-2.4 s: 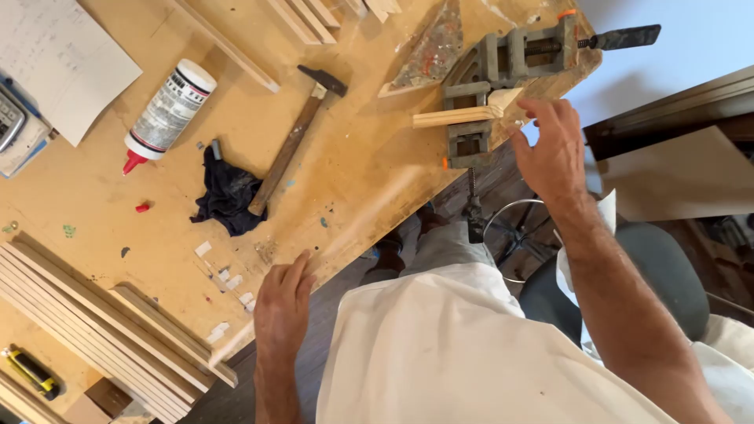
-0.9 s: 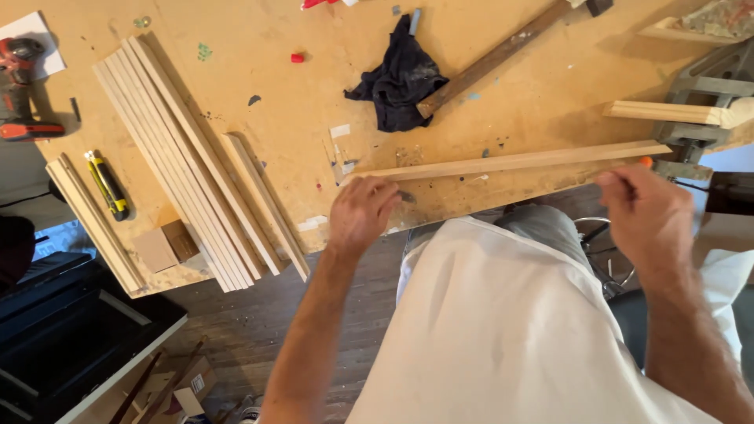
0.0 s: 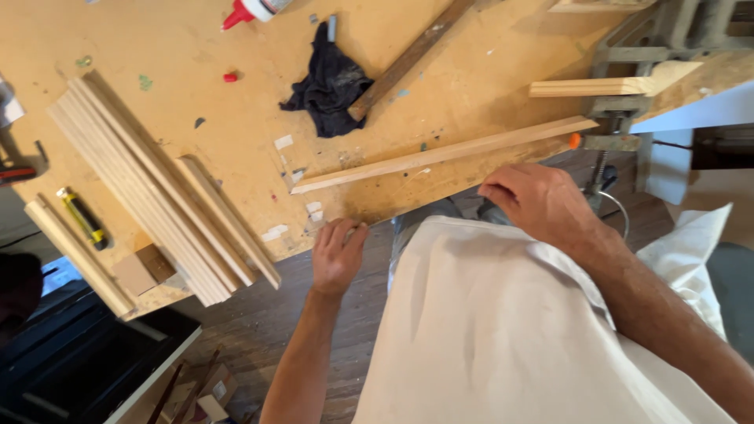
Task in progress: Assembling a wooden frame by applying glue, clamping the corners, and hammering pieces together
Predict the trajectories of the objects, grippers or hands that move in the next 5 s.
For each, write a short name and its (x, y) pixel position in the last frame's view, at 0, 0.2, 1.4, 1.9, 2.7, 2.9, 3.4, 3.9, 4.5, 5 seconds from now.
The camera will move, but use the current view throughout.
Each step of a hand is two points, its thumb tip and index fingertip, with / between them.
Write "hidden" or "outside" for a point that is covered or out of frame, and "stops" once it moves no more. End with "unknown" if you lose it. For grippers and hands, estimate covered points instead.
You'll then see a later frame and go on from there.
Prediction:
small metal blade: (357, 228) (430, 212) (712, 96) (696, 64) hidden hidden hidden hidden hidden hidden
left hand: (366, 231)/(366, 228) (426, 212)/(426, 213) (615, 111)/(638, 72) (614, 107)/(642, 70) (615, 111)/(642, 72) stops
right hand: (482, 190)/(486, 186) (476, 202)/(459, 188) (695, 110)/(743, 75) (693, 66)/(702, 62) (671, 70)/(672, 75) (657, 78)/(658, 84) (668, 71)/(668, 76) (658, 91)/(652, 94) (658, 98)/(657, 108) (668, 85)/(669, 96)

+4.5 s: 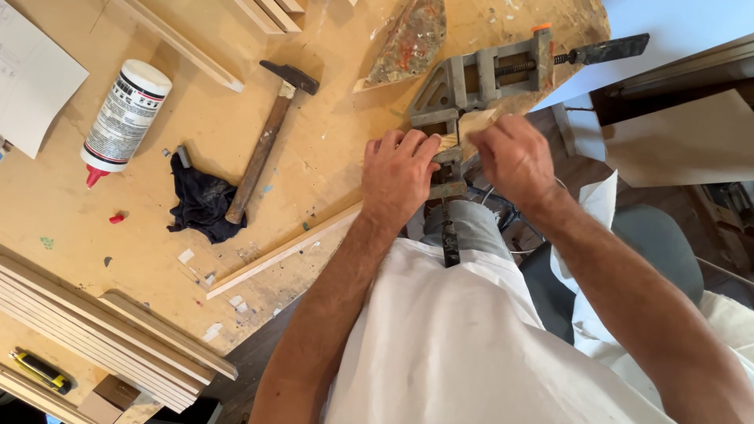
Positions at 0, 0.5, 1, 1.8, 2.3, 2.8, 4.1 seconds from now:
small metal blade: hidden hidden hidden (421, 191) (343, 250) (237, 296) (237, 296)
long mitred wooden strip: (326, 227) (326, 227) (326, 227) (326, 227) (326, 227) (326, 227) (365, 234)
left hand: (437, 166)/(437, 140) (439, 164)/(437, 139) (438, 163)/(437, 138) (432, 217)/(416, 189) (152, 278)/(168, 289) (179, 393)/(164, 381) (204, 243)/(242, 266)
right hand: (475, 138)/(478, 146) (476, 128)/(481, 136) (478, 132)/(478, 139) (417, 211)/(431, 173) (347, 264)/(341, 250) (254, 300)/(248, 298) (346, 236)/(350, 244)

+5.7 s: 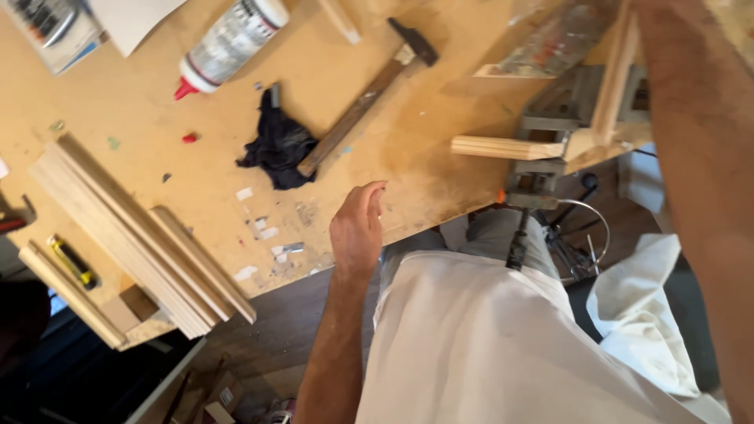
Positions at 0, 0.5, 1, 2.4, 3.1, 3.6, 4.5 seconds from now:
shorter mitred wooden strip: (204, 264) (204, 264) (204, 264) (195, 271) (244, 207) (426, 143) (455, 141)
left hand: (378, 188)/(381, 185) (352, 197)/(351, 205) outside (234, 286)/(229, 286) (229, 253)/(213, 229) (425, 176)/(429, 143) (449, 153)/(490, 135)

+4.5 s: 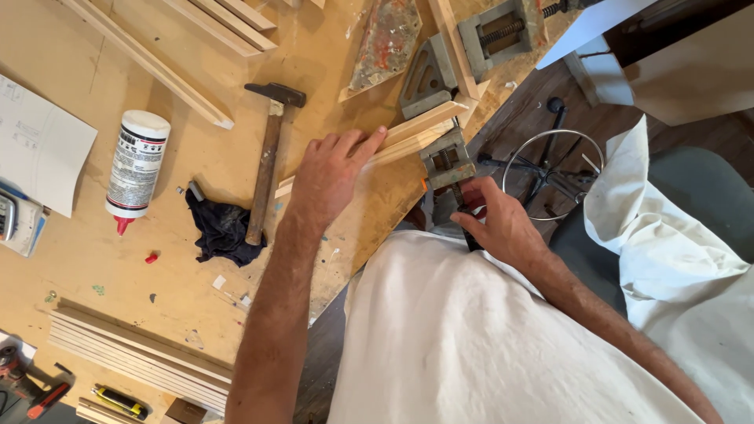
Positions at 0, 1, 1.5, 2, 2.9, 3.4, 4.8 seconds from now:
long mitred wooden strip: (445, 24) (445, 24) hidden hidden (457, 45) stops
shorter mitred wooden strip: (371, 146) (369, 151) (363, 152) (362, 160) (414, 241) (362, 309) (353, 168)
left hand: (360, 163)/(382, 132) (347, 153)/(375, 129) (362, 153)/(371, 135) (366, 153)/(374, 137) (388, 250)/(392, 224) (365, 250)/(363, 244) (361, 160)/(367, 143)
right hand: (455, 216)/(467, 190) (465, 50)/(486, 10) unknown

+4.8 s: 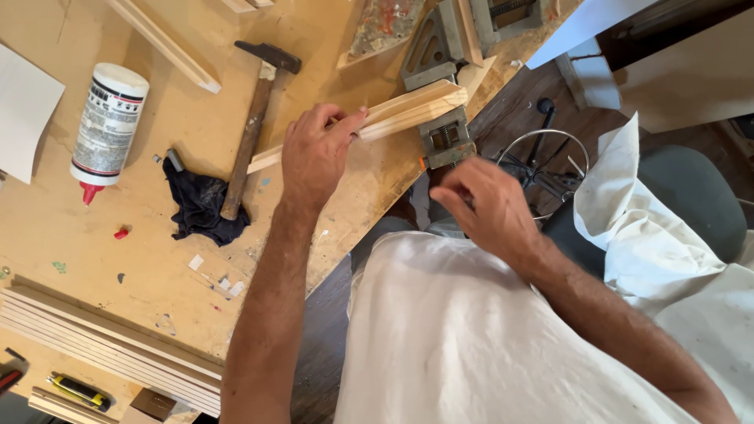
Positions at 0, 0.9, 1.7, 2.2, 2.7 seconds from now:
long mitred wooden strip: (464, 18) (464, 18) (464, 18) (448, 8) (466, 31)
shorter mitred wooden strip: (353, 122) (358, 117) (311, 132) stops
short wooden spacer block: (413, 115) (457, 101) (467, 91) stops
paint-spattered triangular board: (383, 26) (383, 26) (431, 21) (430, 39) (431, 31)
left hand: (356, 132)/(363, 114) (364, 123)/(369, 105) (396, 28)/outside (436, 84)/outside (455, 65)/(401, 3)
right hand: (433, 189)/(445, 192) (472, 82)/(467, 84) (551, 1)/(544, 29) outside (562, 23)/(568, 17)

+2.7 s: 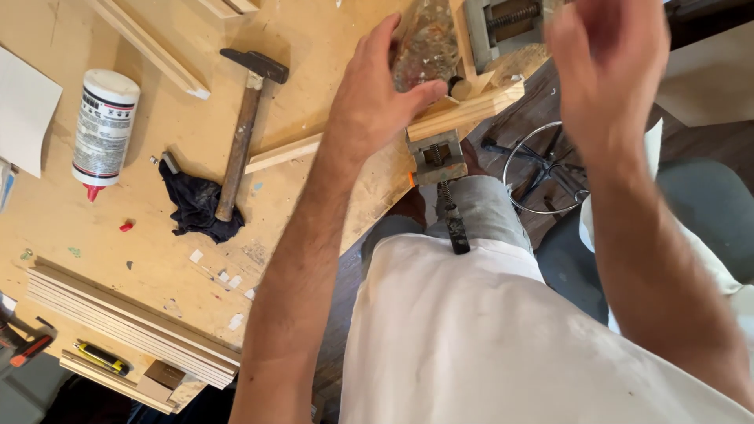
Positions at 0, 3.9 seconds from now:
paint-spattered triangular board: (425, 49) (445, 66)
left hand: (449, 89)/(395, 18) (468, 85)/(434, 41)
right hand: (565, 54)/(573, 47) (475, 208)/(445, 219)

